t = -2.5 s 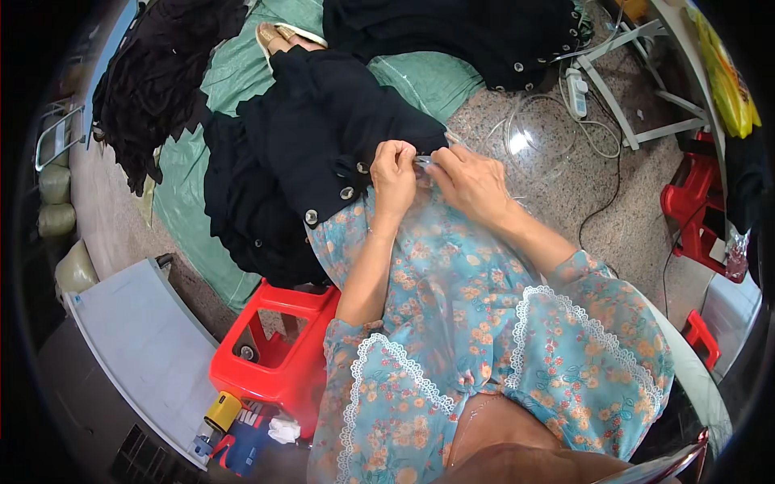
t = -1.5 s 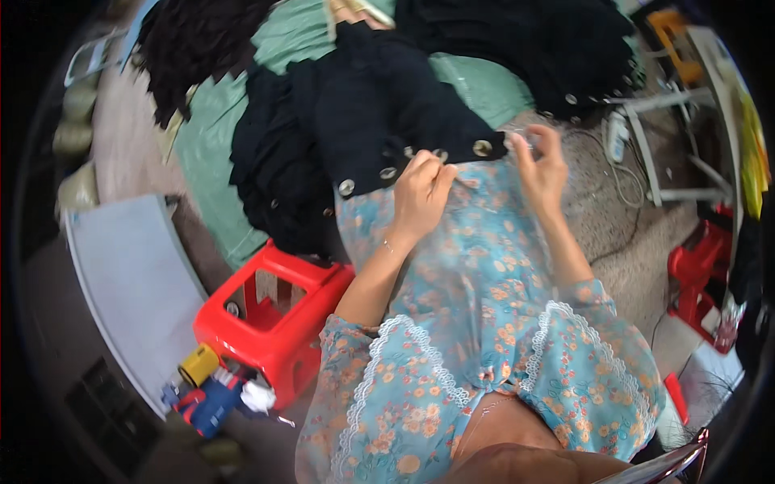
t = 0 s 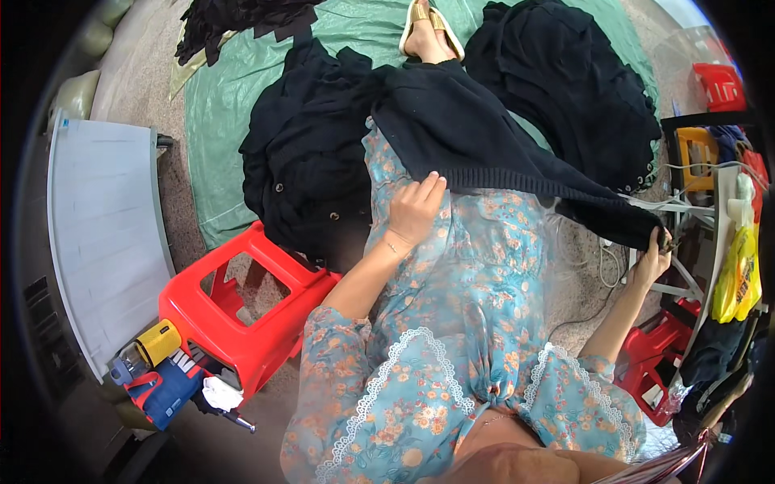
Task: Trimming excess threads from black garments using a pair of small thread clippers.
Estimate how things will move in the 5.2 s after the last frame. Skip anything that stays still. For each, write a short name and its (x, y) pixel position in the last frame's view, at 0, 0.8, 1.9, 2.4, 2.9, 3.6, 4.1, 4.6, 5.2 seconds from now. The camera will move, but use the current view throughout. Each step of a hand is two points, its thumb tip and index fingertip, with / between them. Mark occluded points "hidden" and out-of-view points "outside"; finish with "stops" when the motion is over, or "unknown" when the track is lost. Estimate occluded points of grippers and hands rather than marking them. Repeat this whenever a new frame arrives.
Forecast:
black knit garment with metal buttons: (478, 136) (474, 144) (467, 142) (507, 135) (724, 124) (570, 91) stops
black knit garment with metal buttons: hidden hidden hidden hidden hidden (323, 118) (306, 162) (340, 272) (452, 168)
small thread clippers: (665, 240) (658, 239) (622, 214) (657, 176) hidden hidden (569, 181) (577, 194) (586, 209)
left hand: (437, 194)/(442, 179) (397, 183)/(388, 171) (422, 158)/(428, 152) (425, 26)/(424, 21) unknown
right hand: (657, 226)/(659, 224) (645, 225)/(647, 225) (611, 213)/(614, 216) (648, 175)/(651, 180) (752, 233)/(762, 223) (560, 221)/(563, 223) (559, 182)/(561, 185) (432, 220)/(422, 147) (565, 207)/(566, 205)

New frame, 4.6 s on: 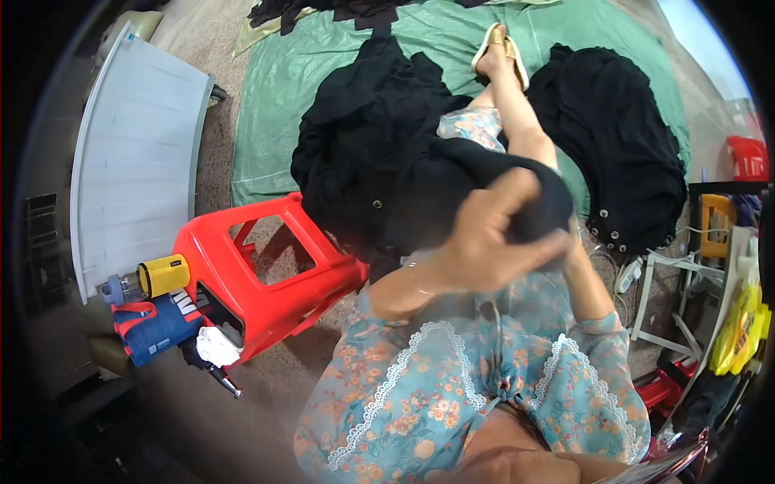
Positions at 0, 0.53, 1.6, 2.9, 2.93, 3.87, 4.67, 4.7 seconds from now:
black knit garment with metal buttons: (472, 188) (509, 173) (712, 131) (517, 187) stops
small thread clippers: (603, 228) (608, 243) hidden (468, 224) (464, 226) (470, 212) (458, 219) (458, 219)
left hand: (552, 238)/(540, 206) (435, 192)/(437, 185) unknown
right hand: (500, 202)/(498, 143) (591, 237)/(592, 236) (742, 226)/(755, 214) (473, 232)/(475, 223) (469, 234)/(473, 225) (475, 213)/(473, 216) (462, 222)/(462, 222) (461, 223)/(462, 222)

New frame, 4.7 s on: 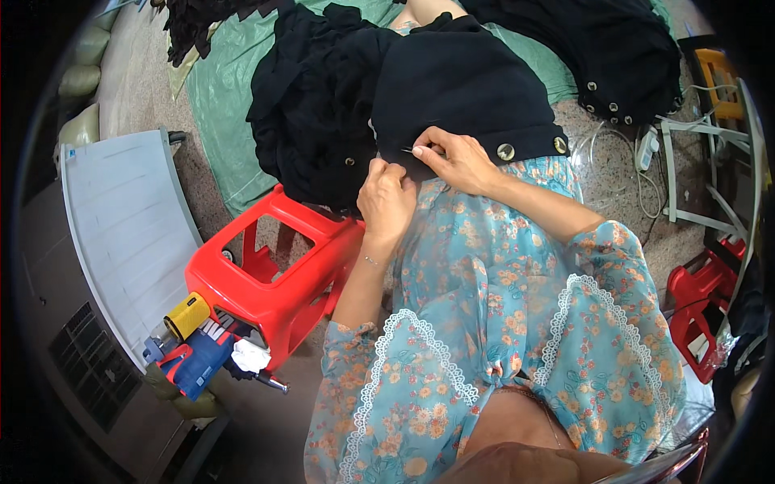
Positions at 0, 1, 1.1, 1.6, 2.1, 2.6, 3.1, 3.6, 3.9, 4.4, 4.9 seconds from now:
small thread clippers: (414, 149) (402, 180) (402, 178) (407, 161) (504, 104) (457, 164) (484, 111) (474, 118) (467, 129) (463, 147) (456, 154)
left hand: (406, 179)/(400, 169) (388, 175)/(390, 180) (389, 175)/(391, 179) (379, 174)/(383, 179) (446, 172)/(438, 163) (438, 162)/(436, 164) (467, 167)/(453, 142) (462, 165)/(449, 147) (445, 177)/(433, 163) (435, 190)/(428, 184) (421, 182)/(419, 183)
right hand: (416, 152)/(423, 150) (419, 189)/(417, 180) (420, 185)/(417, 177) (421, 163)/(425, 155) (507, 106)/(502, 107) (464, 168)/(468, 160) (490, 117)/(489, 117) (481, 124)/(483, 120) (473, 135)/(476, 128) (461, 154)/(467, 144) (455, 164)/(462, 153)

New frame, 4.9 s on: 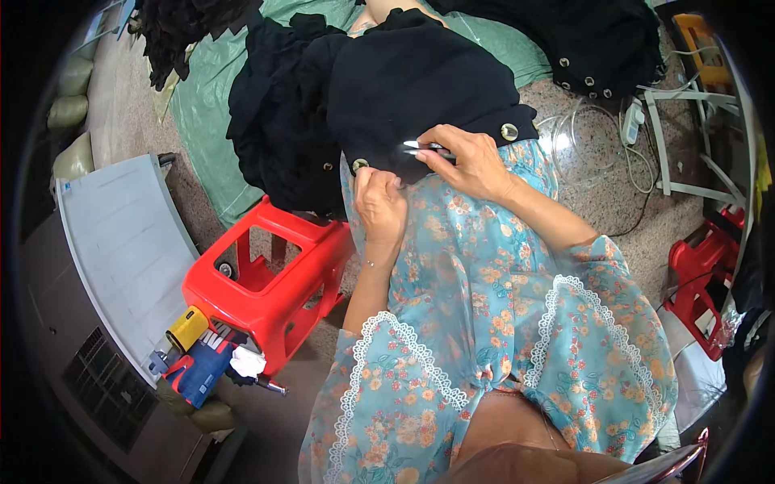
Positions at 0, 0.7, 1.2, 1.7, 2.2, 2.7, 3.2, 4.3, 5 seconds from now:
small thread clippers: (421, 148) (408, 176) (512, 87) (469, 139) (516, 106) (470, 120) (468, 120) (464, 134) (461, 141)
left hand: (393, 180)/(391, 181) (396, 174)/(392, 175) (436, 141)/(446, 129) (450, 131)/(451, 132) (465, 154)/(447, 152) (469, 157)/(456, 148) (459, 157)/(452, 143) (442, 159)/(446, 154) (435, 144)/(436, 147)
right hand: (420, 159)/(427, 146) (421, 180)/(425, 171) (518, 91)/(504, 96) (477, 146)/(485, 137) (519, 112)/(512, 118) (479, 123)/(481, 123) (477, 125)/(480, 124) (468, 136)/(472, 131) (460, 146)/(468, 139)

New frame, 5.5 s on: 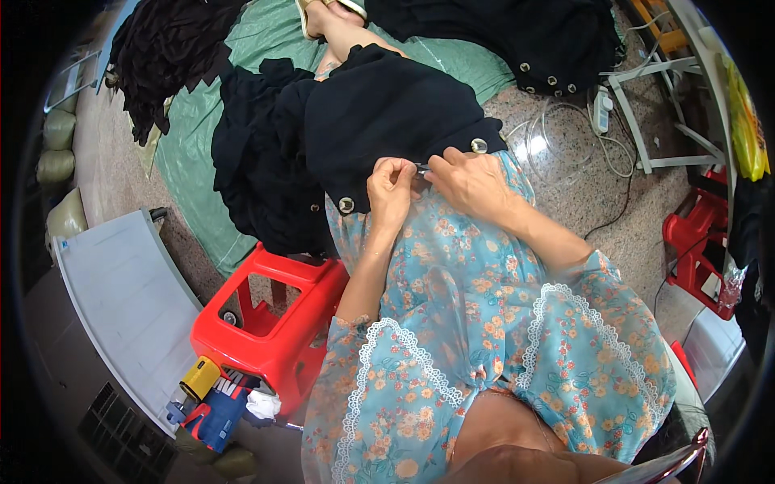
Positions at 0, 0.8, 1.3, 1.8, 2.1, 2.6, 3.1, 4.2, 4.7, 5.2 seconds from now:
small thread clippers: (424, 168) (535, 114) (502, 135) (454, 134) (446, 140) (449, 138) (438, 159) (470, 110) (449, 116) (445, 122)
left hand: (411, 162)/(414, 169) (374, 140)/(374, 140) (483, 157)/(474, 139) (444, 166)/(435, 154) (430, 173)/(427, 161) (427, 158)/(427, 157) (419, 153)/(417, 158) (359, 177)/(373, 162) (461, 170)/(455, 146) (435, 166)/(429, 154)
right hand: (429, 177)/(442, 173) (535, 116)/(526, 120) (509, 133)/(502, 138) (462, 141)/(465, 140) (453, 145)/(459, 144) (455, 144)/(461, 143) (443, 171)/(452, 164) (480, 114)/(473, 118) (457, 115)/(455, 123) (453, 125)/(455, 125)

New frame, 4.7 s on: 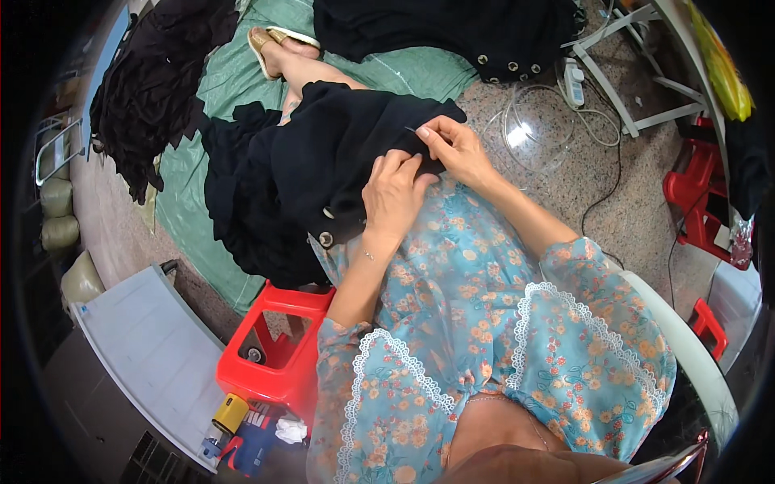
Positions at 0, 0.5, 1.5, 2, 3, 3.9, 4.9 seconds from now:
small thread clippers: (413, 131) (410, 137) (406, 176) (402, 179) (412, 186) stops
left hand: (434, 181)/(423, 159) (411, 182)/(402, 172) (389, 173)/(389, 178) (390, 171)/(390, 175) (404, 191)/(400, 183) (398, 183)/(398, 181) (397, 182)/(397, 179)
right hand: (419, 129)/(421, 136) (418, 139)/(422, 138) (413, 181)/(419, 170) (412, 184)/(421, 177) (424, 191)/(436, 186) (428, 194)/(430, 188) (421, 190)/(429, 184)

